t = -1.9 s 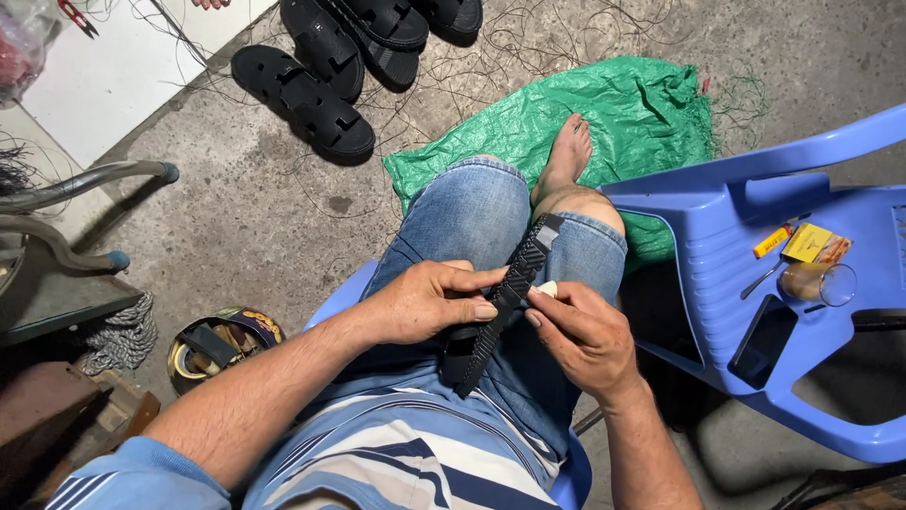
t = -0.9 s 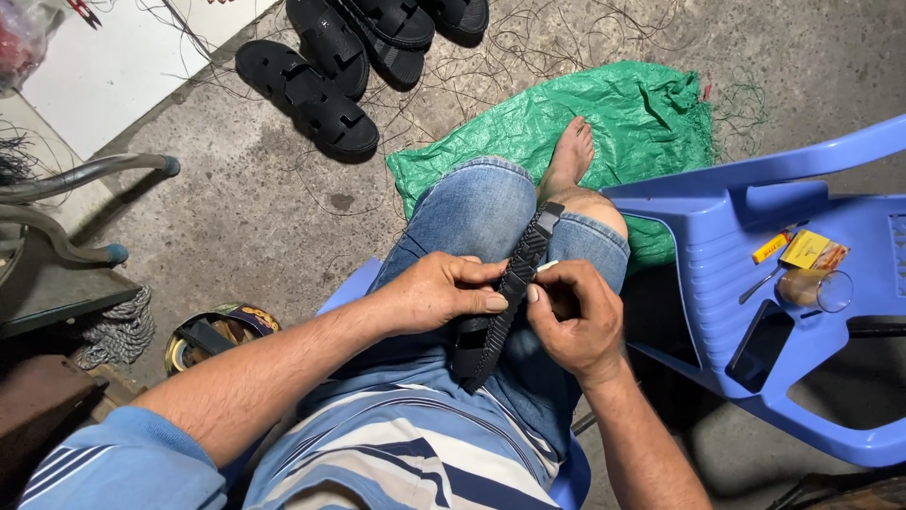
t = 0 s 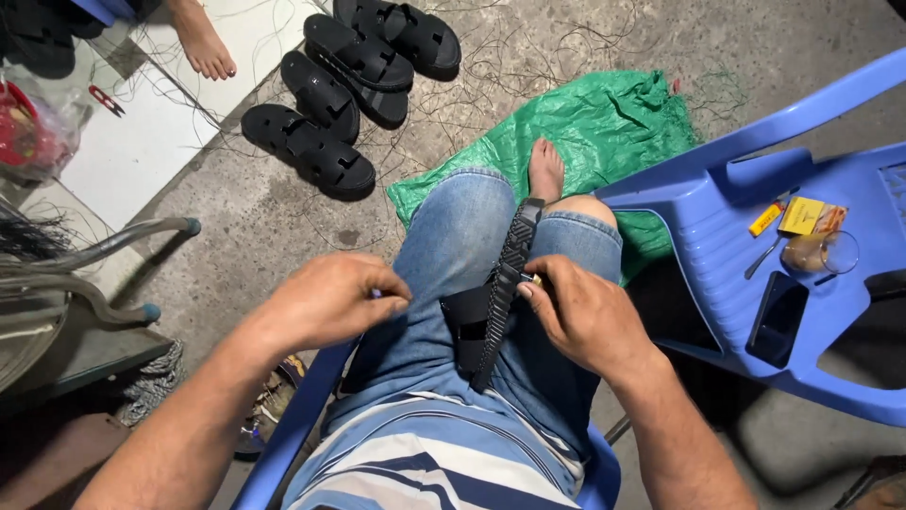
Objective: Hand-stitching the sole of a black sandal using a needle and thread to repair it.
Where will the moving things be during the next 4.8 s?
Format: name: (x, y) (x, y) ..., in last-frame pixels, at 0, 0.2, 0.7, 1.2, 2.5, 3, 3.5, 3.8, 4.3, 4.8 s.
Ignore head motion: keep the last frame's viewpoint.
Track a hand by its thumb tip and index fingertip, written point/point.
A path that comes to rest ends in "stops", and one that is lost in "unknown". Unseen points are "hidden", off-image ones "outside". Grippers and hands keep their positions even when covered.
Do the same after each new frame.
black slide sandal: (495, 297) (495, 297) (496, 289) (497, 294) (503, 295) (494, 295) (503, 291) (521, 304) (533, 258) (557, 201)
wooden-handled stitching awl: (535, 280) (533, 277) (537, 274) (541, 271) (551, 285) (613, 310) (676, 336) (714, 351) (618, 324) (589, 296)
left hand: (400, 307)/(409, 303) (437, 290)/(445, 284) (484, 277)/(483, 252) (459, 271)/(524, 251) (523, 290)/(523, 257) (511, 276)/(514, 255) (512, 314)/(496, 268) (531, 336)/(523, 291) (514, 278)/(509, 289) (502, 276)/(498, 230)
right hand: (525, 286)/(532, 268) (519, 281)/(526, 248) (516, 280)/(518, 256) (531, 304)/(514, 263) (562, 283)/(577, 240) (642, 307)/(630, 316) unknown

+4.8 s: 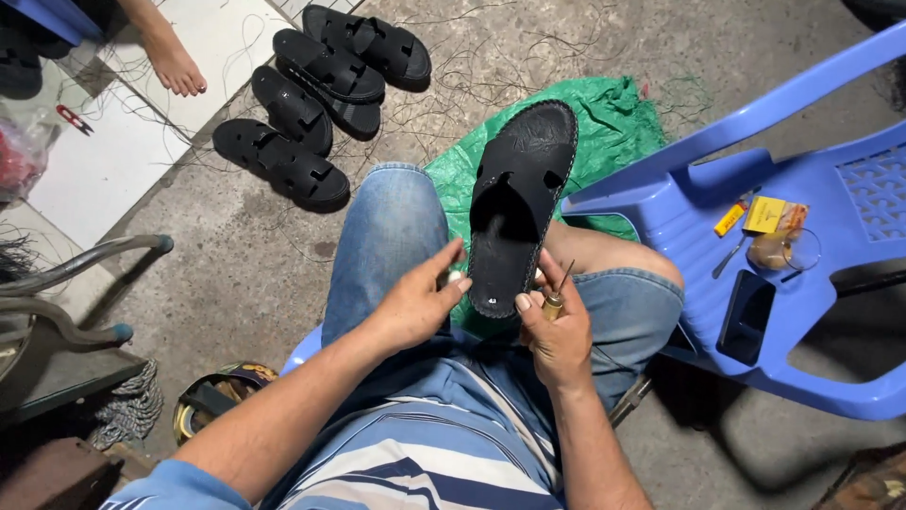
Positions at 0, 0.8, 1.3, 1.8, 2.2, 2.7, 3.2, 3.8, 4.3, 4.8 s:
black slide sandal: (518, 207) (507, 208) (501, 224) (506, 215) (507, 209) (478, 202) (210, 100) outside (221, 222) (237, 241)
wooden-handled stitching awl: (553, 300) (545, 291) (547, 288) (545, 283) (543, 286) (566, 296) hidden hidden hidden hidden
left hand: (465, 283)/(461, 237) (467, 278)/(463, 242) (471, 276)/(467, 246) (476, 283)/(467, 237) (475, 284)/(467, 237) (450, 247)/(454, 249) (241, 183)/(233, 176) outside (184, 226)/(200, 246) (217, 260)/(216, 270)
right hand: (519, 301)/(545, 259) (511, 289)/(537, 245) (521, 283)/(535, 251) (521, 284)/(538, 247) (518, 286)/(537, 248) (545, 290)/(547, 258) (504, 137)/(518, 151) (498, 145)/(515, 154) unknown

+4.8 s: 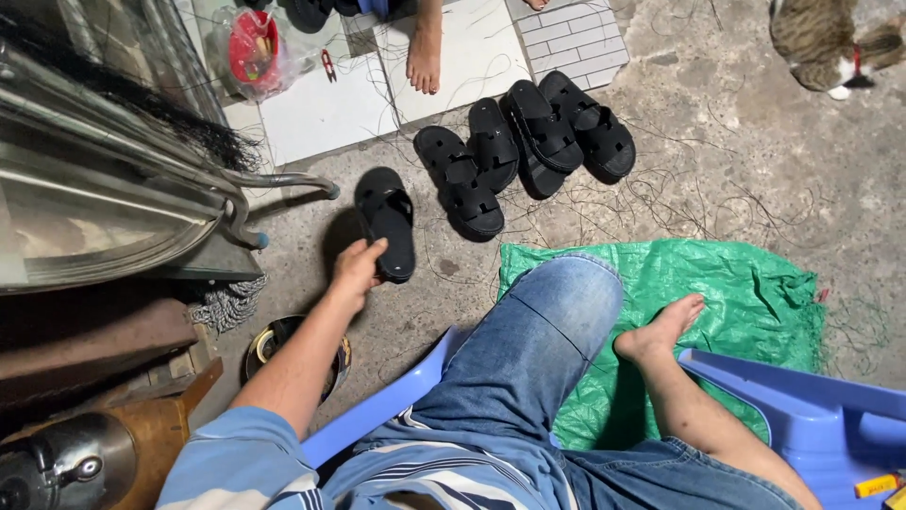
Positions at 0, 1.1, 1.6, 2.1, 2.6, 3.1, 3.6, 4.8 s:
black slide sandal: (386, 222) (367, 220) stops
black slide sandal: (447, 163) (447, 163) (447, 163) (447, 163) (447, 163) (447, 163) (447, 163) (494, 209)
black slide sandal: (471, 205) (471, 205) (471, 205) (471, 205) (471, 205) (471, 205) (471, 205) (450, 193)
wooden-handled stitching awl: hidden (694, 496) (687, 497) (748, 498) outside hidden hidden hidden
left hand: (381, 240)/(371, 244) (674, 381)/(695, 349) outside/(736, 447) (679, 430)/(704, 412) (593, 334)/(605, 303) (580, 258)/(590, 242) (472, 194)/(461, 169) (489, 187)/(482, 195)
right hand: (692, 297)/(694, 306) (679, 456)/(695, 448) (662, 470)/(694, 467) (744, 500)/(762, 475) outside outside (811, 244)/(793, 258) (781, 250)/(779, 262)

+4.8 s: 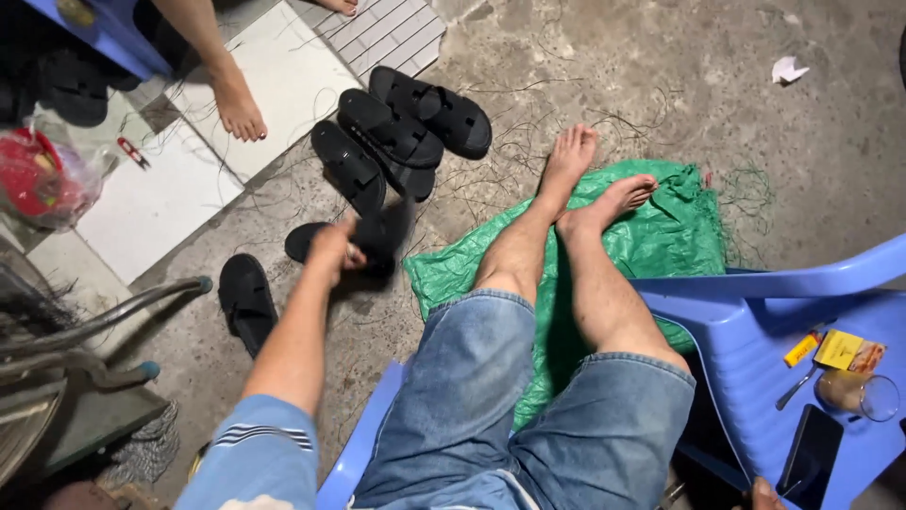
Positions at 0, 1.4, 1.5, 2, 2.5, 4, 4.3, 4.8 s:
black slide sandal: (379, 238) (591, 443) (593, 439) (596, 441) (597, 443) (562, 473) (558, 467) (568, 474)
black slide sandal: (323, 245) (343, 254) stops
wooden-handled stitching awl: hidden (641, 457) (637, 444) (628, 431) (628, 433) (636, 437) stops
left hand: (358, 224)/(358, 231) (583, 441)/(588, 423) (585, 438)/(588, 420) (586, 436)/(591, 413) (586, 436)/(592, 414) (156, 386)/(156, 369) (22, 398)/outside (166, 341)/(176, 325)
right hand: (647, 177)/(652, 185) (639, 474)/(626, 438) (635, 463)/(624, 431) (627, 442)/(619, 423) (625, 436)/(613, 416) (506, 502)/(496, 484) (500, 503)/(489, 486) (517, 493)/(505, 477)

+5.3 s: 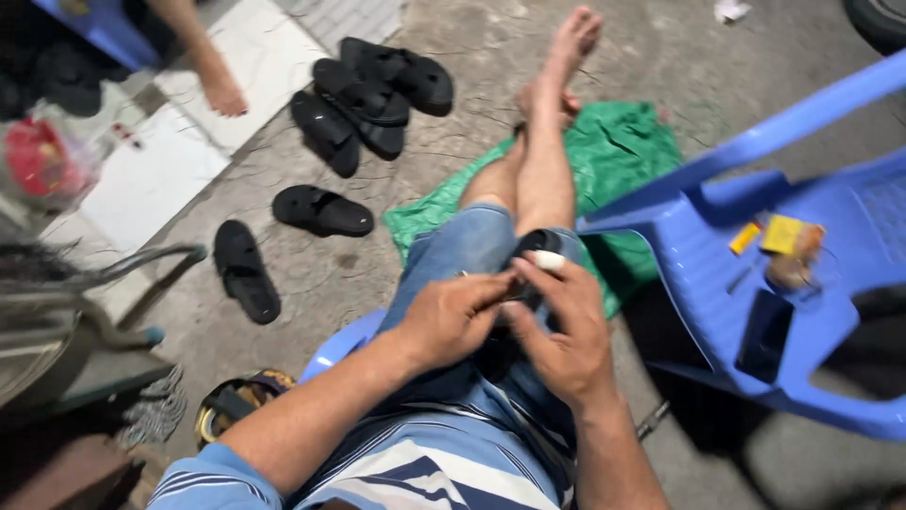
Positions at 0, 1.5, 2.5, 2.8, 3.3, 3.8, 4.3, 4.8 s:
black slide sandal: (518, 302) (542, 285) (542, 285) (542, 285) (524, 300) (515, 307) stops
wooden-handled stitching awl: (578, 305) (578, 305) (578, 305) (578, 305) (549, 291) (566, 306) (588, 326) (585, 338)
length of black thread: hidden (553, 316) (545, 304) (498, 285) (531, 279) (533, 277) (536, 276) (559, 314)
left hand: (505, 308)/(517, 298) (561, 346)/(567, 292) (452, 295)/(466, 288) (462, 223)/(469, 211) (521, 290)/(533, 267) (451, 276)/(475, 238) (482, 248)/(495, 230) (536, 336)/(554, 322)
right hand: (506, 305)/(515, 267) (564, 330)/(573, 313) (567, 359)/(556, 353) (512, 386)/(505, 368) (542, 306)/(542, 287) outside (611, 349)/(585, 298) (611, 368)/(576, 311)

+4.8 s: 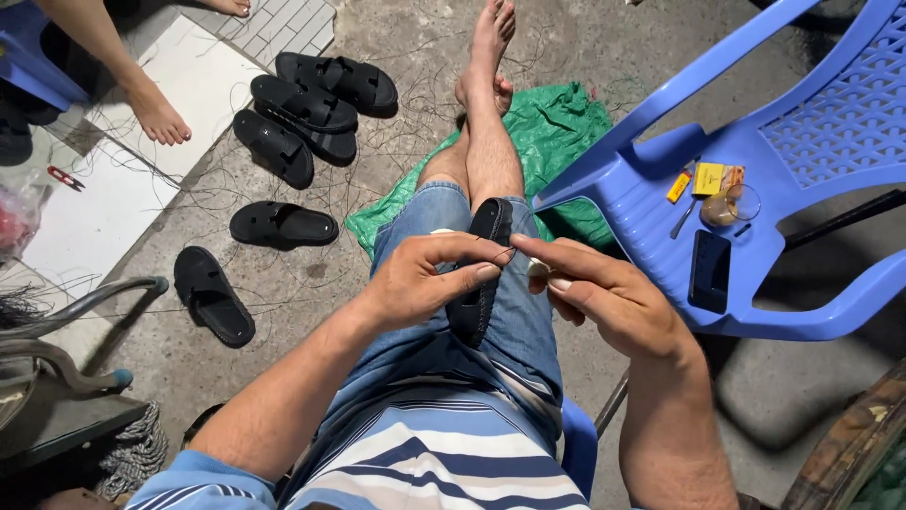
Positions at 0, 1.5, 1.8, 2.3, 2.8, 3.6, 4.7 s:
wooden-handled stitching awl: (538, 272) (769, 257) (528, 271) (607, 249) (672, 250) (674, 260) (434, 279)
length of black thread: (510, 248) hidden (473, 257) (449, 232) (470, 219) (419, 189) (418, 232)
left hand: (494, 272)/(507, 257) (350, 253)/(370, 245) (445, 281)/(458, 272) (392, 219)/(392, 227) (276, 123)/(295, 165) (188, 77)/(228, 108) (356, 94)/(384, 125)
right hand: (560, 284)/(523, 241) (751, 232)/(773, 210) (497, 268)/(493, 225) (566, 226)/(561, 220) (643, 220)/(643, 222) (654, 230)/(665, 214) (400, 282)/(402, 286)

